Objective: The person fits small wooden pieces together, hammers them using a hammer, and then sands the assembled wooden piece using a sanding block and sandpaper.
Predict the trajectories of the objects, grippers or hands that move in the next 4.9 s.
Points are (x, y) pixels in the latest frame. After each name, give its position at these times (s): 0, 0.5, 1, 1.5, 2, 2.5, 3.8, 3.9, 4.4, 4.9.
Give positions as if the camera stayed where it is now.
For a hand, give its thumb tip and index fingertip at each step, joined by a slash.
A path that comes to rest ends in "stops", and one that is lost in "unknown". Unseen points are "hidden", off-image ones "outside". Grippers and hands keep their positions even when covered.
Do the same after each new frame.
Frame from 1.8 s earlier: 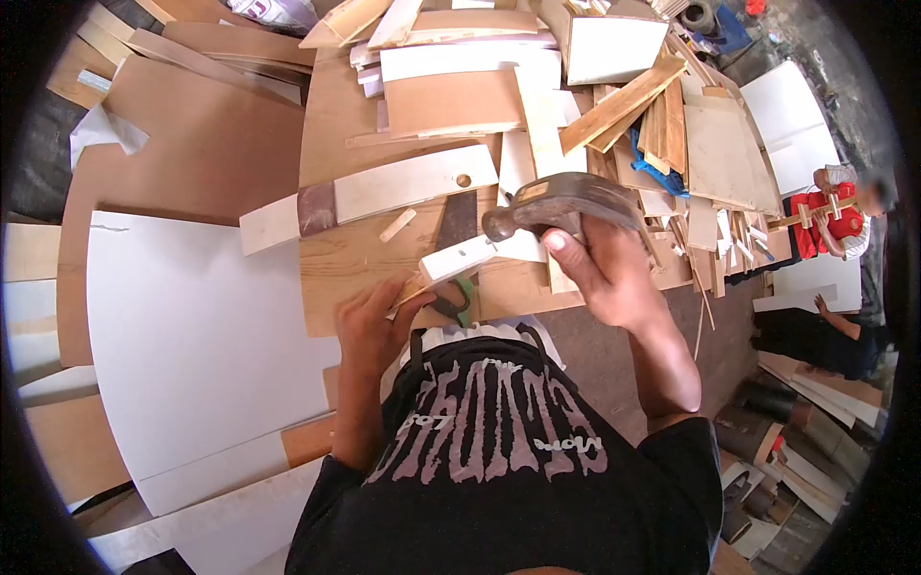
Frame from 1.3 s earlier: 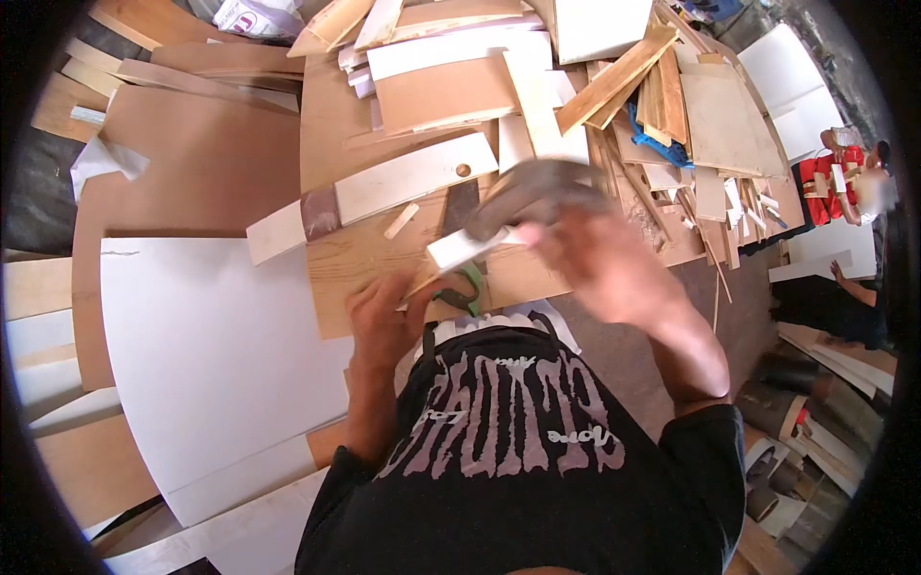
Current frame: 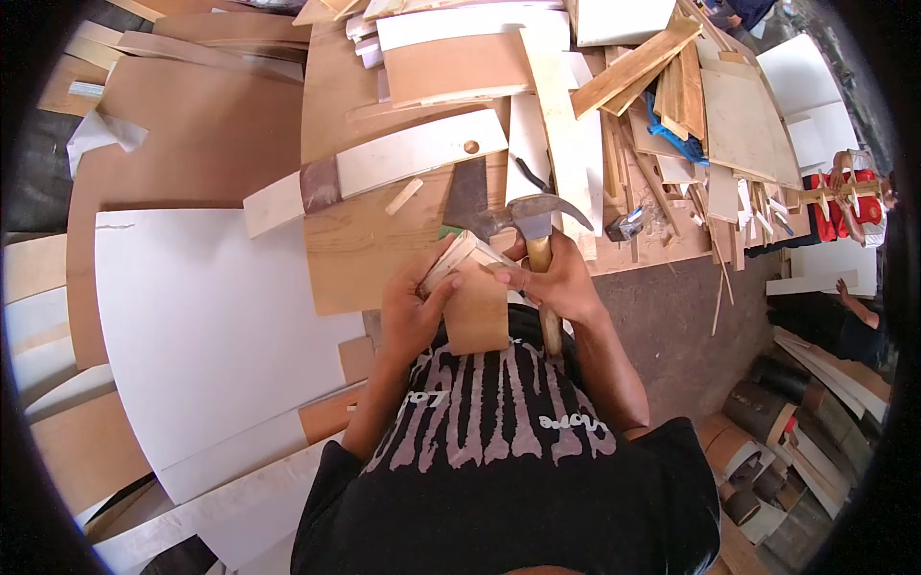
claw hammer with wooden handle: (537, 234) (528, 240) (527, 251) (522, 258) (512, 259) (569, 245) (602, 229) (608, 214) (617, 169) (616, 187)
small house-shaped wooden assembly: (472, 292) (466, 298) (463, 302) (458, 310) (453, 308) (455, 315) (488, 283) (493, 276) (567, 302) (563, 308)
left hand: (458, 281)/(443, 237) (454, 285)/(443, 244) (458, 279)/(446, 240) (457, 284)/(441, 252) (447, 272)/(435, 245) (469, 290)/(453, 259) (484, 280)/(470, 259) (485, 273)/(473, 253) (569, 298)/(551, 255) (560, 303)/(552, 267)
right hand: (498, 277)/(517, 245) (489, 280)/(506, 244) (482, 287)/(507, 249) (471, 297)/(497, 252) (470, 285)/(487, 260) (554, 257)/(545, 248) (594, 227)/(586, 246) (606, 212)/(595, 231) (621, 183)/(617, 211) (617, 215)/(630, 227)

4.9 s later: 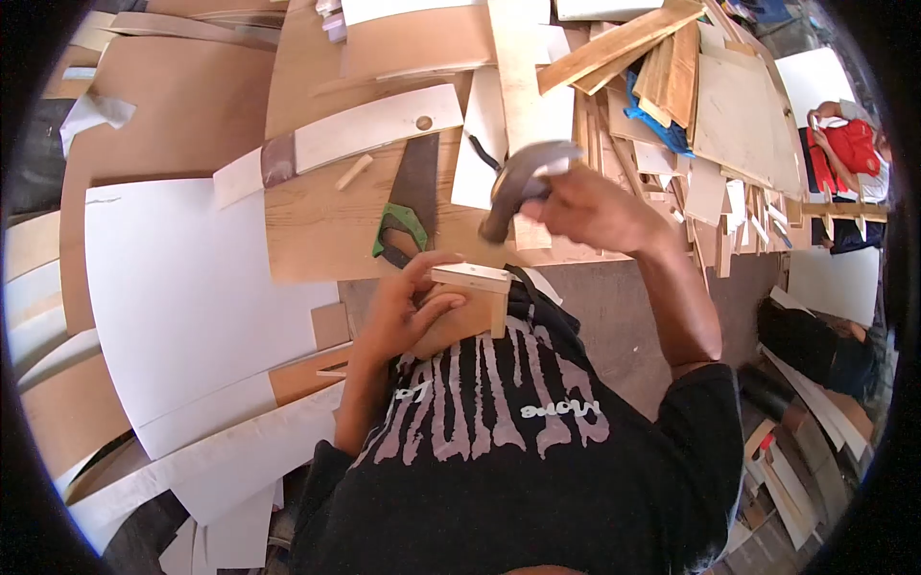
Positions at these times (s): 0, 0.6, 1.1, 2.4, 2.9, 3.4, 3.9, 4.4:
claw hammer with wooden handle: (530, 175) (547, 217) (603, 186) (490, 182) stops
small house-shaped wooden assembly: (465, 306) (470, 315) (452, 300) (434, 268) (328, 280) (319, 294) (323, 274) (289, 190)
left hand: (462, 301)/(457, 260) (468, 307)/(471, 265) (452, 288)/(451, 248) (410, 260)/(388, 238) (309, 281)/(291, 260) (296, 290)/(275, 261) (294, 262)/(283, 244) (261, 199)/(258, 178)
right hand: (521, 209)/(552, 223) (545, 248)/(564, 256) (595, 195)/(591, 225) (490, 188)/(492, 164) (338, 289)/(344, 255) (330, 299)/(332, 271) (337, 292)/(351, 235) (286, 223)/(284, 178)

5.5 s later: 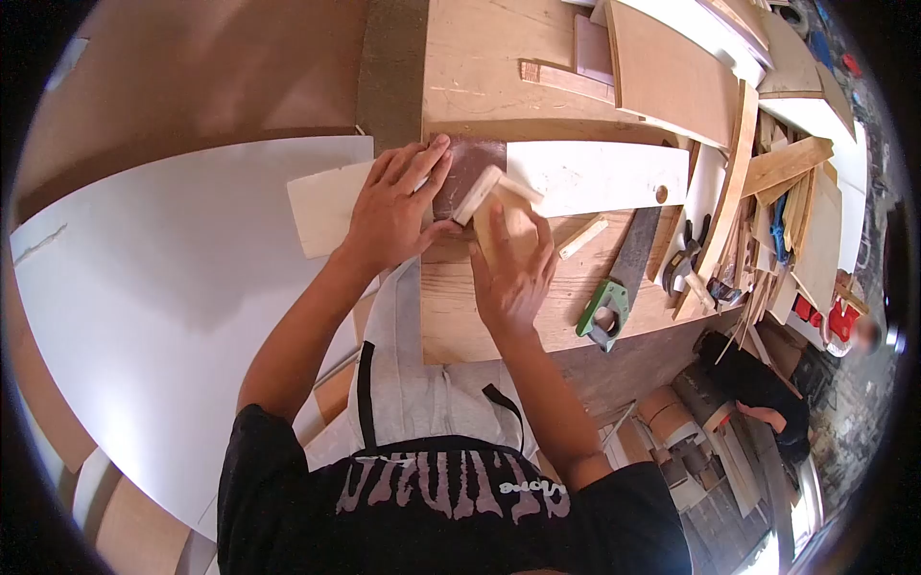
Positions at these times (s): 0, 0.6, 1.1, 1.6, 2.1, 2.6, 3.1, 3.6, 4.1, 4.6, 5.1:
small house-shaped wooden assembly: (502, 216) (502, 211) (502, 195) (498, 221) (489, 194) (482, 217) (562, 235) (523, 273) (501, 196) (480, 186) (504, 188)
long pale board wrapped with sandpaper: (518, 180) (516, 178) (514, 180) (514, 180) (514, 180) (514, 180) (517, 180) (517, 181) (506, 181) (500, 178) (500, 178)
left hand: (453, 225)/(447, 154) (454, 228)/(450, 154) (455, 230)/(450, 154) (452, 226)/(448, 156) (453, 232)/(445, 150) (454, 242)/(445, 142) (445, 237)/(430, 144) (449, 236)/(434, 144) (455, 242)/(447, 162) (447, 244)/(440, 145) (451, 246)/(440, 145)
right hand: (473, 244)/(494, 206) (471, 239)/(496, 203) (470, 226)/(497, 188) (468, 247)/(491, 211) (467, 232)/(481, 191) (466, 252)/(477, 213) (538, 260)/(576, 231) (514, 304)/(526, 262) (522, 233)/(490, 204) (513, 218)/(472, 196) (531, 218)/(492, 193)

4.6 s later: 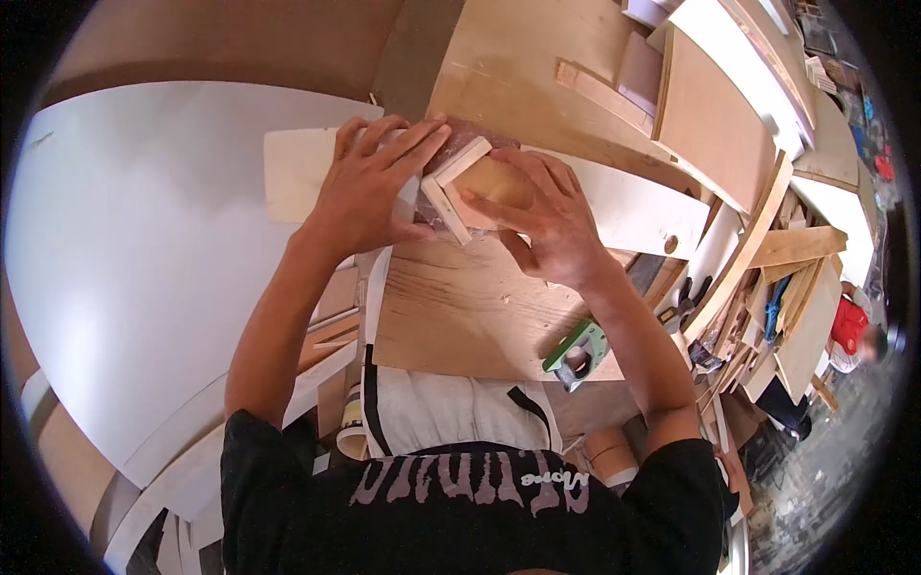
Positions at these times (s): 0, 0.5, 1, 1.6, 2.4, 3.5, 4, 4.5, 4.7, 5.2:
small house-shaped wooden assembly: (479, 187) (506, 195) (487, 180) (512, 195) (507, 195) (513, 202) (498, 193) (479, 179) (513, 196) (479, 180)
right hand: (506, 231)/(466, 196) (527, 236)/(491, 199) (519, 225)/(484, 187) (532, 237)/(500, 202) (523, 242)/(493, 205) (525, 243)/(500, 209) (516, 239)/(488, 204) (499, 226)/(470, 188) (521, 240)/(497, 203) (504, 225)/(476, 188)

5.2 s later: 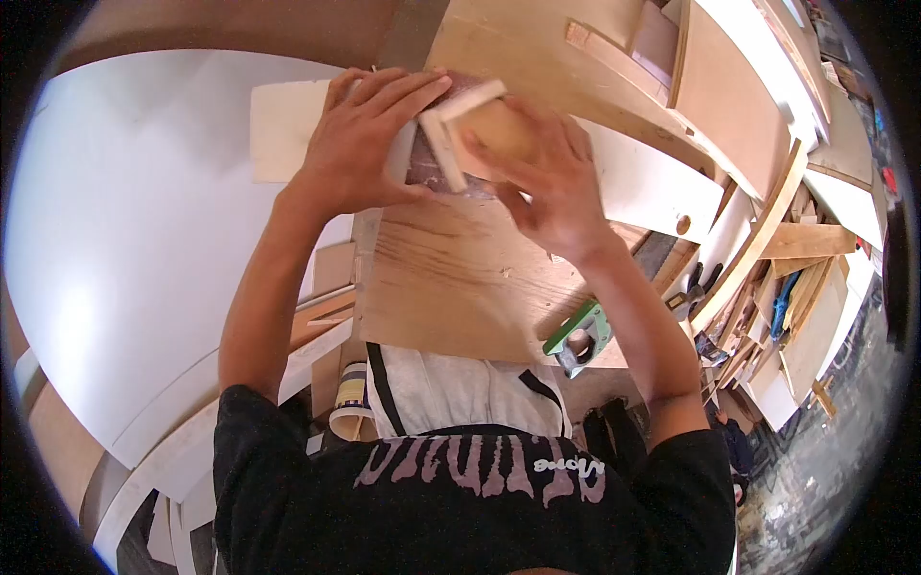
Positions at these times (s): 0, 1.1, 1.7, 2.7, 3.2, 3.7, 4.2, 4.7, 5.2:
small house-shaped wooden assembly: (481, 135) (517, 161) (482, 140) (517, 155) (485, 135) (492, 142) (516, 162) (507, 155) (477, 138)
right hand: (506, 188)/(477, 142) (533, 208)/(504, 167) (507, 189)/(474, 147) (530, 206)/(506, 161) (506, 187)/(475, 138) (513, 193)/(481, 145) (529, 207)/(499, 166) (521, 201)/(493, 162) (493, 190)/(464, 143)

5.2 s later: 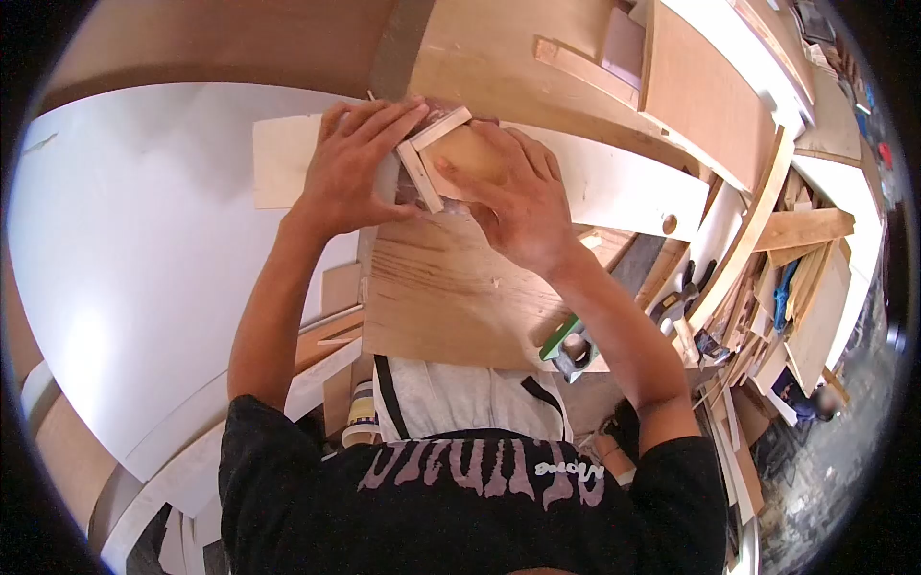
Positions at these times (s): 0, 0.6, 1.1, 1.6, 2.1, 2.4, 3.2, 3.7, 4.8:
small house-shaped wooden assembly: (453, 158) (497, 178) (490, 174) (477, 169) (449, 159) (468, 162) (484, 167) (453, 159) (496, 176)
right hand: (473, 205)/(441, 165) (513, 223)/(482, 182) (507, 218)/(477, 180) (495, 215)/(464, 175) (476, 204)/(438, 165) (495, 210)/(462, 169) (505, 212)/(471, 174) (482, 206)/(447, 168) (508, 218)/(475, 180)

